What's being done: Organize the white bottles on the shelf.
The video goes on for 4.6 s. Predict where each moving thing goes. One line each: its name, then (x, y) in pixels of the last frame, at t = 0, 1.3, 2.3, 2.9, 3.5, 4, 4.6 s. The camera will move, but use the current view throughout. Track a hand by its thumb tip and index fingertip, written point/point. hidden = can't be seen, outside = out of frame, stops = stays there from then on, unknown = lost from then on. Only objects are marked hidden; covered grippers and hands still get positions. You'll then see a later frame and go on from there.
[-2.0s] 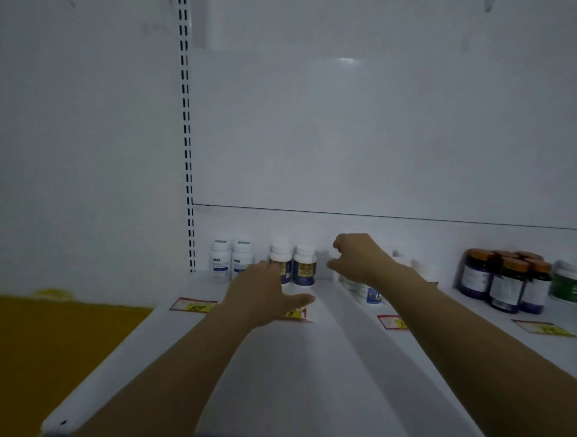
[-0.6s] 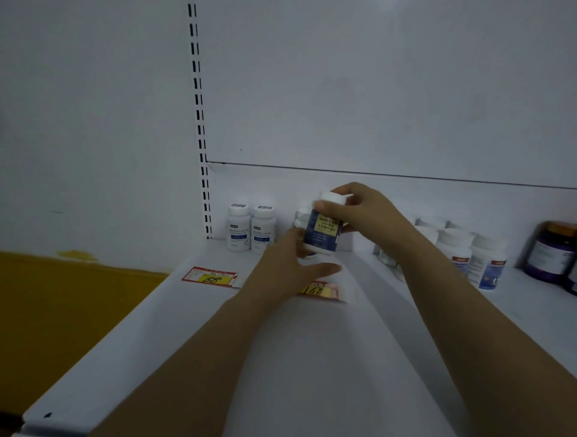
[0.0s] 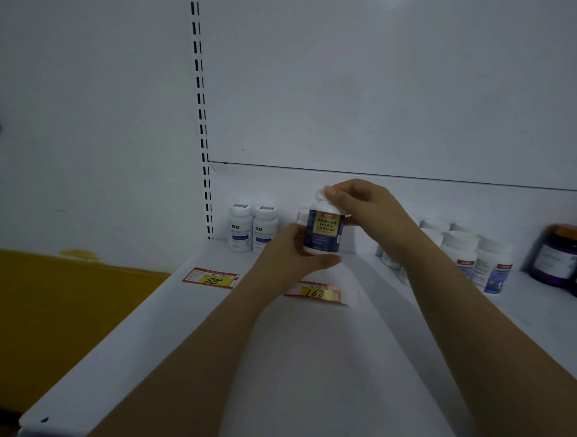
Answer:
white bottle with navy and yellow label: (325, 223) (318, 215) (319, 221) (292, 212) (321, 238) (321, 227) (333, 235)
left hand: (341, 256)/(325, 233) (343, 250)/(320, 228) (340, 253)/(320, 224) (312, 223)/(294, 192) (323, 215)/(328, 239) (329, 253)/(326, 234) (347, 310)/(312, 255)
right hand: (327, 185)/(326, 194) (330, 185)/(319, 179) (331, 191)/(317, 189) (282, 234)/(278, 192) (316, 194)/(316, 226) (319, 212)/(317, 205) (329, 223)/(342, 213)

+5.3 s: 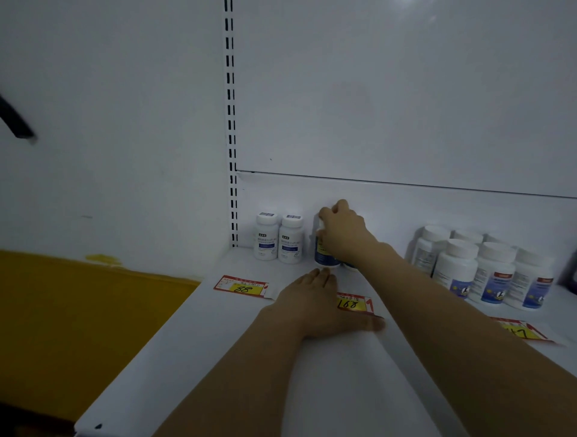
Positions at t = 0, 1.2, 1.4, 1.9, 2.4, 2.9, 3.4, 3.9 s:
white bottle with navy and yellow label: (325, 243) (369, 244) (368, 238) (368, 238) (375, 235) (373, 240) (343, 229) (371, 254)
left hand: (379, 321)/(335, 267) (384, 282)/(366, 252) (378, 267)/(357, 241) (380, 273)/(352, 237) (386, 269)/(360, 239) (383, 275)/(368, 245) (340, 241)/(330, 201) (373, 244)/(367, 262)
right hand: (318, 228)/(325, 214) (373, 206)/(361, 201) (372, 201)/(362, 197) (371, 204)/(361, 194) (380, 205)/(373, 192) (378, 213)/(365, 203) (335, 248)/(344, 206) (363, 216)/(352, 238)

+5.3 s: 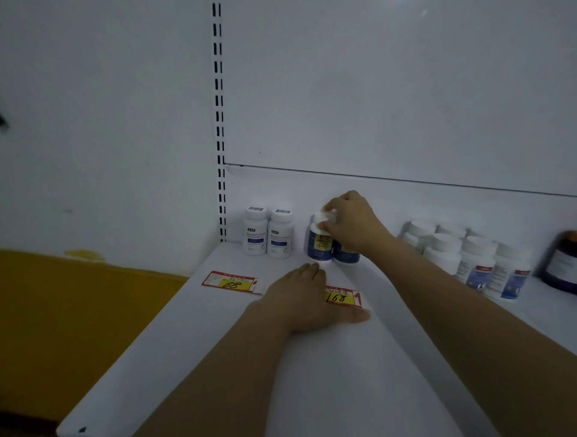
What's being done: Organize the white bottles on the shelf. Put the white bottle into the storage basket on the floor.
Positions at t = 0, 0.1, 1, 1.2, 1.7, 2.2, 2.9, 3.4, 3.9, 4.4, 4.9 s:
white bottle with blue and red label: (442, 255) (442, 255) (480, 248) (506, 262) (500, 268) (537, 254) (408, 253) hidden outside (6, 353) (69, 432)
left hand: (368, 311)/(323, 260) (369, 313)/(326, 259) (531, 341)/(444, 284) (507, 306)/(456, 266) (490, 310)/(473, 268) (476, 302)/(447, 263) (366, 306)/(330, 284) outside outside outside outside
right hand: (319, 221)/(326, 205) (331, 215)/(336, 198) (473, 223)/(462, 204) (491, 223)/(475, 213) (503, 234)/(493, 227) (508, 218)/(490, 200) (374, 215)/(363, 188) outside outside (25, 347)/(27, 341) (76, 432)/(80, 422)

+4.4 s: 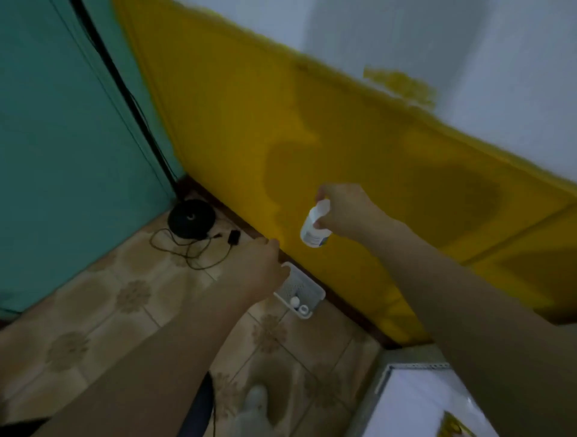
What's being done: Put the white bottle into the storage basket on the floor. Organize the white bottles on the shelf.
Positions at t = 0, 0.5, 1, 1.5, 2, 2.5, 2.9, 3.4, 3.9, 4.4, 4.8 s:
white bottle with blue and red label: (316, 224) (291, 269) (284, 295) (282, 290) (282, 290) hidden hidden hidden hidden hidden hidden
left hand: (291, 259)/(277, 249) (281, 287)/(275, 278) (277, 308)/(272, 302) (270, 283)/(264, 274) (269, 127)/(251, 108) unknown
right hand: (321, 216)/(318, 205) (294, 270)/(294, 260) (284, 296)/(285, 289) (280, 261)/(279, 253) (283, 87)/(281, 64) unknown

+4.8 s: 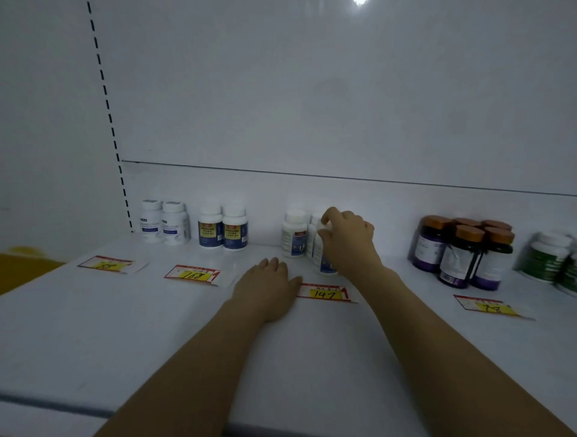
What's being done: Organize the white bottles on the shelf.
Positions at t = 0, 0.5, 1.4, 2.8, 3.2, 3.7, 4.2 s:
white bottle with blue and red label: (325, 249) (308, 239) (315, 238) (307, 234) (315, 237) (301, 230) (292, 223)
left hand: (299, 274)/(282, 263) (320, 267)/(306, 243) (330, 267)/(320, 249) (323, 269)/(304, 240) (320, 268)/(312, 242) (306, 263)/(297, 224) (308, 255)/(300, 226)
right hand: (324, 224)/(326, 217) (306, 210)/(310, 205) (322, 200)/(316, 201) (314, 203)/(307, 200) (323, 208)/(312, 201) (304, 217)/(302, 200) (292, 212)/(297, 186)

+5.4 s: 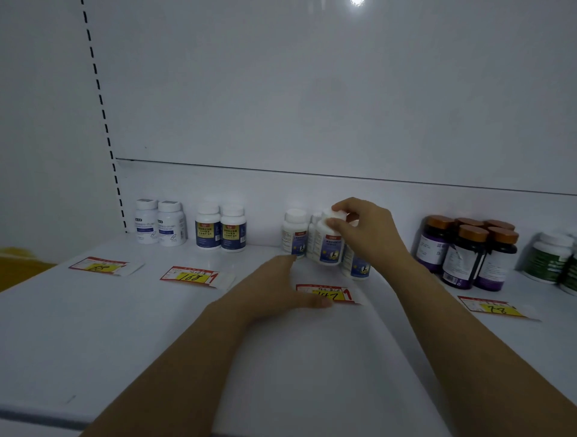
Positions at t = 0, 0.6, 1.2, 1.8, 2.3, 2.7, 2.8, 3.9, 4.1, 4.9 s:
white bottle with blue and red label: (329, 238) (332, 262) stops
white bottle with blue and red label: (357, 259) (358, 248) (349, 222) (320, 241) (319, 235) (322, 231) (320, 231) (324, 236) (319, 236) (316, 228)
left hand: (333, 299)/(305, 251) (332, 307)/(301, 262) (338, 283)/(308, 238) (337, 277)/(325, 248) (334, 268)/(320, 239) (334, 264)/(320, 238) (333, 263)/(311, 239) (331, 263)/(323, 241) (330, 265)/(321, 243) (316, 259)/(309, 226)
right hand: (329, 218)/(331, 209) (340, 218)/(344, 209) (343, 192)/(347, 186) (325, 195)/(316, 215) (326, 199)/(317, 190) (330, 201)/(321, 190) (326, 196)/(321, 189) (333, 207)/(322, 199) (329, 208)/(316, 201) (309, 209)/(311, 182)

